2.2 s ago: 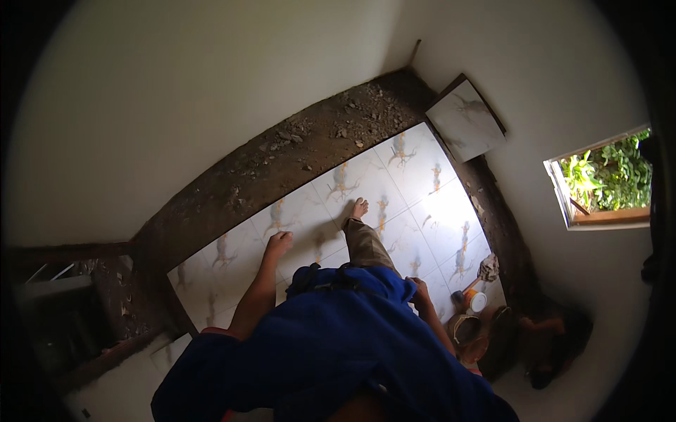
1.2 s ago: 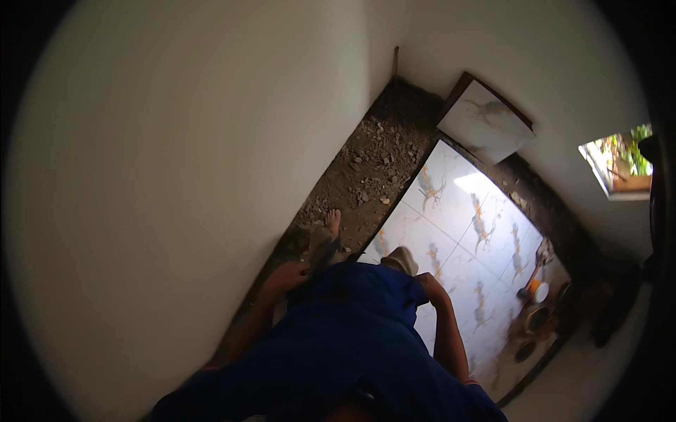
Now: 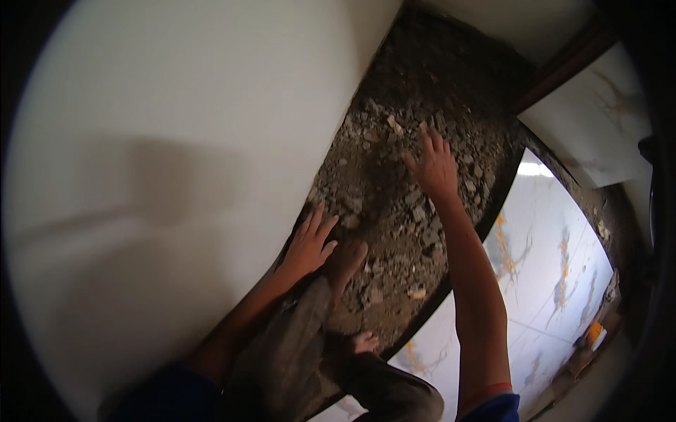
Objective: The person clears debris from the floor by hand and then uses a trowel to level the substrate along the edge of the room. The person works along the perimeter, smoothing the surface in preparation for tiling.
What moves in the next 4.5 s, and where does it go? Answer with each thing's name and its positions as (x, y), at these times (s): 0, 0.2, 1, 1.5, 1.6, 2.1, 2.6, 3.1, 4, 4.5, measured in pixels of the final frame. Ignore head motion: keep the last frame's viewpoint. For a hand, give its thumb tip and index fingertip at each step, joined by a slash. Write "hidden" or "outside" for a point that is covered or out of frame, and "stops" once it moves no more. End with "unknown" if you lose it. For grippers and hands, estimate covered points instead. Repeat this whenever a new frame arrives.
pile of grey rubble pieces: (410, 190) (410, 190) (402, 166) (393, 165) (391, 169) (400, 159) (404, 174) (406, 193) (385, 210) (395, 209)
left hand: (334, 245)/(334, 217) (336, 232)/(335, 209) (346, 235)/(344, 211) (350, 235)/(347, 217) (350, 235)/(348, 215) (349, 235)/(342, 204) (372, 164)/(370, 143) (374, 246)/(375, 241) (317, 256)/(319, 255) (239, 348)/(243, 339)
right hand: (406, 152)/(425, 131) (388, 79)/(408, 59) (390, 87)/(402, 70) (390, 51)/(404, 34) (392, 51)/(411, 38) (378, 121)/(383, 100) (428, 138)/(446, 118) (423, 217)/(428, 195) (372, 175)/(387, 143) (353, 229)/(356, 206)

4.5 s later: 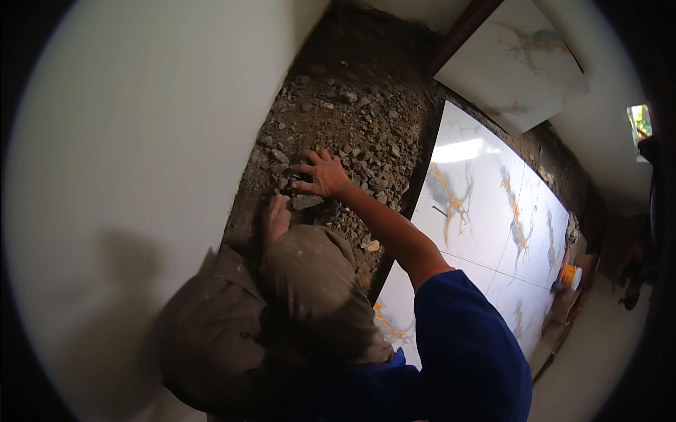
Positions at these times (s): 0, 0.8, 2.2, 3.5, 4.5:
pile of grey rubble pieces: (333, 169) (315, 195) (304, 244) (310, 240) (306, 237)
left hand: (190, 304)/(195, 297) (294, 342)/(284, 311) (319, 353)/(324, 327) (269, 350)/(265, 318) (270, 366)/(266, 334)
right hand: (296, 188)/(297, 168) (275, 202)/(273, 183) (349, 237)/(365, 218) (338, 104)/(348, 89) (310, 140)/(318, 137)

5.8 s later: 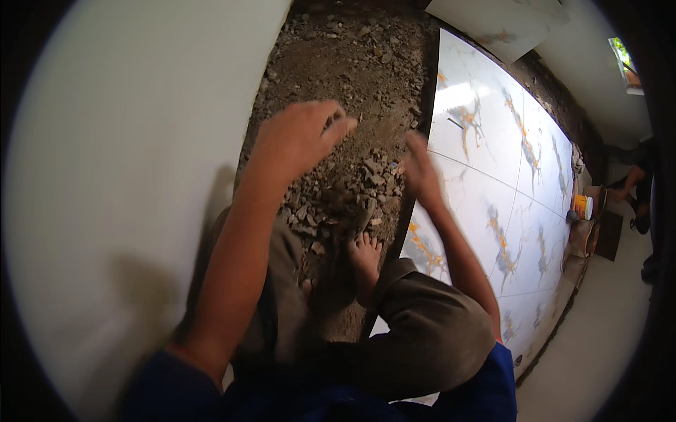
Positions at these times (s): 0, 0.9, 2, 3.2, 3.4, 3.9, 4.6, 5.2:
pile of grey rubble pieces: (340, 195) (350, 209) (333, 203) (297, 245) (296, 243) (304, 248) (299, 261) (302, 256)
left hand: (351, 123)/(332, 121) (406, 140)/(382, 126) (380, 159)/(350, 144) (349, 406)/(352, 390) outside/(361, 410) outside/(364, 416) outside outside/(359, 419)
right hand: (399, 155)/(407, 133) (361, 193)/(361, 186) (347, 185)/(344, 176) (306, 189)/(313, 161) (282, 150)/(289, 122) (254, 305)/(245, 289) (292, 244)/(288, 227) (349, 186)/(351, 172)

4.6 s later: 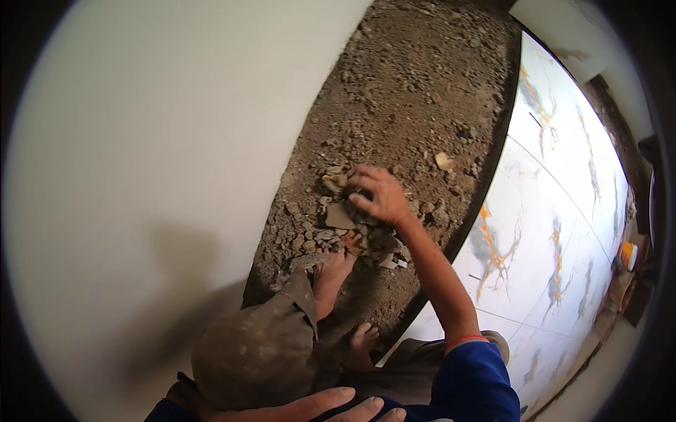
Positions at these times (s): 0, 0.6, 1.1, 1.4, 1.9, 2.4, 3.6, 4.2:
pile of grey rubble pieces: (354, 222) (357, 220) (342, 216) (357, 221) (348, 222) (327, 227) (320, 258) (311, 276)
left hand: outside outside/(394, 421) outside/(382, 411) outside/(374, 418) outside/(317, 415) outside (298, 415)/(297, 399) (293, 421)/(295, 405)
right hand: (353, 198)/(352, 181) (425, 153)/(430, 142) (332, 141)/(334, 123) (333, 238)/(325, 218) (361, 215)/(355, 181) (351, 197)/(355, 165) (282, 299)/(276, 280) (399, 204)/(408, 183)

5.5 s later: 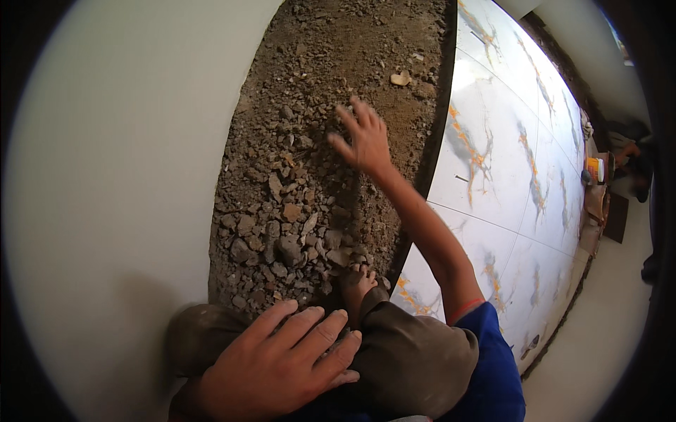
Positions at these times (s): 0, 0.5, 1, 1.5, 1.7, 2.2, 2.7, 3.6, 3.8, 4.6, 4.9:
pile of grey rubble pieces: (290, 232) (293, 243) (278, 255) (262, 259) (266, 274) (273, 255) (315, 256) stops
left hand: (351, 378)/(355, 340) (341, 365)/(358, 346) (333, 361)/(347, 341) (349, 375)/(350, 354) (329, 374)/(327, 353) (310, 382)/(317, 358) (374, 329)/(348, 323) (101, 349)/(127, 333) (85, 377)/(119, 343) outside (523, 411)/(506, 393)
right hand: (327, 147)/(335, 117) (259, 276)/(248, 259) (319, 238)/(316, 206) (242, 198)/(240, 165) (229, 262)/(224, 235) (275, 204)/(275, 174) (271, 185)/(266, 176) outside outside outside outside

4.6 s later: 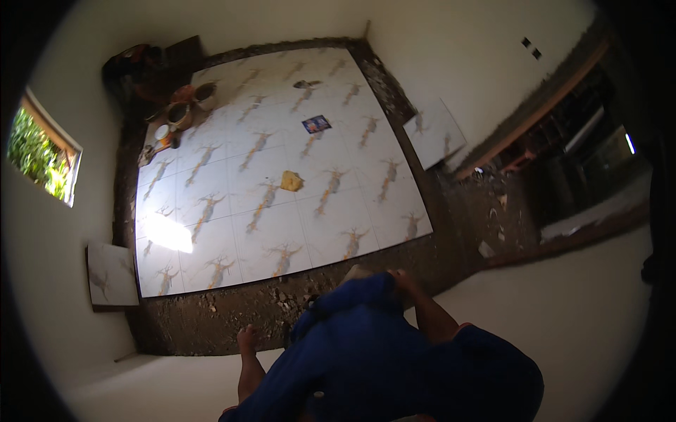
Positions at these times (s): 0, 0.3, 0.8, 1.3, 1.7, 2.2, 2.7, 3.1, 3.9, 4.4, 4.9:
metal trowel with wooden handle: (305, 84) (305, 84) (305, 84) (305, 84) (305, 84) (305, 84) (305, 84) (305, 84) (305, 84) (305, 84) (317, 74)
left hand: (253, 327)/(254, 329) (249, 299)/(250, 300) (305, 281)/(304, 284) (342, 226)/(337, 230) (360, 214)/(356, 218) (372, 160)/(369, 166) (383, 126)/(379, 134) (373, 126)/(372, 133) (361, 85)/(359, 90) (378, 76)/(371, 85) (384, 74)/(381, 86)
right hand: (387, 272)/(396, 273) (404, 287)/(407, 290) (426, 267)/(425, 269) (442, 274)/(438, 282) (447, 254)/(441, 266) (470, 195)/(463, 202) (457, 156)/(457, 162) (438, 108)/(438, 112) (380, 60)/(385, 63) (323, 89)/(319, 86) (331, 77)/(331, 78)

